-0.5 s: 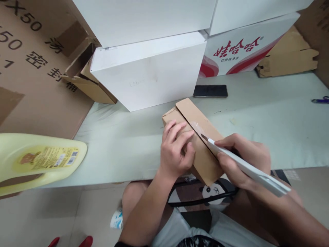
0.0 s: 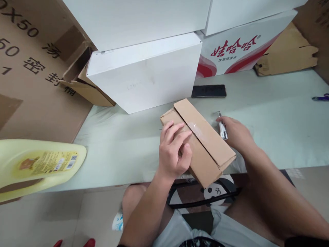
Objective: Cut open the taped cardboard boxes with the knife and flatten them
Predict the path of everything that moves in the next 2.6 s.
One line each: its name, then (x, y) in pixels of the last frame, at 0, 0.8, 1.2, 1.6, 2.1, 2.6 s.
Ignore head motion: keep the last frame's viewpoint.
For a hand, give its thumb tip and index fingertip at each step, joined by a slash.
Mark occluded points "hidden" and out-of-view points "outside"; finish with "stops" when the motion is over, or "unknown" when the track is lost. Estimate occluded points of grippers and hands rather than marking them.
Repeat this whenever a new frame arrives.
white utility knife: (222, 128) (222, 119) stops
right hand: (221, 130)/(215, 121) (218, 134)/(213, 131) (214, 141)/(211, 140) (214, 139)/(210, 140) stops

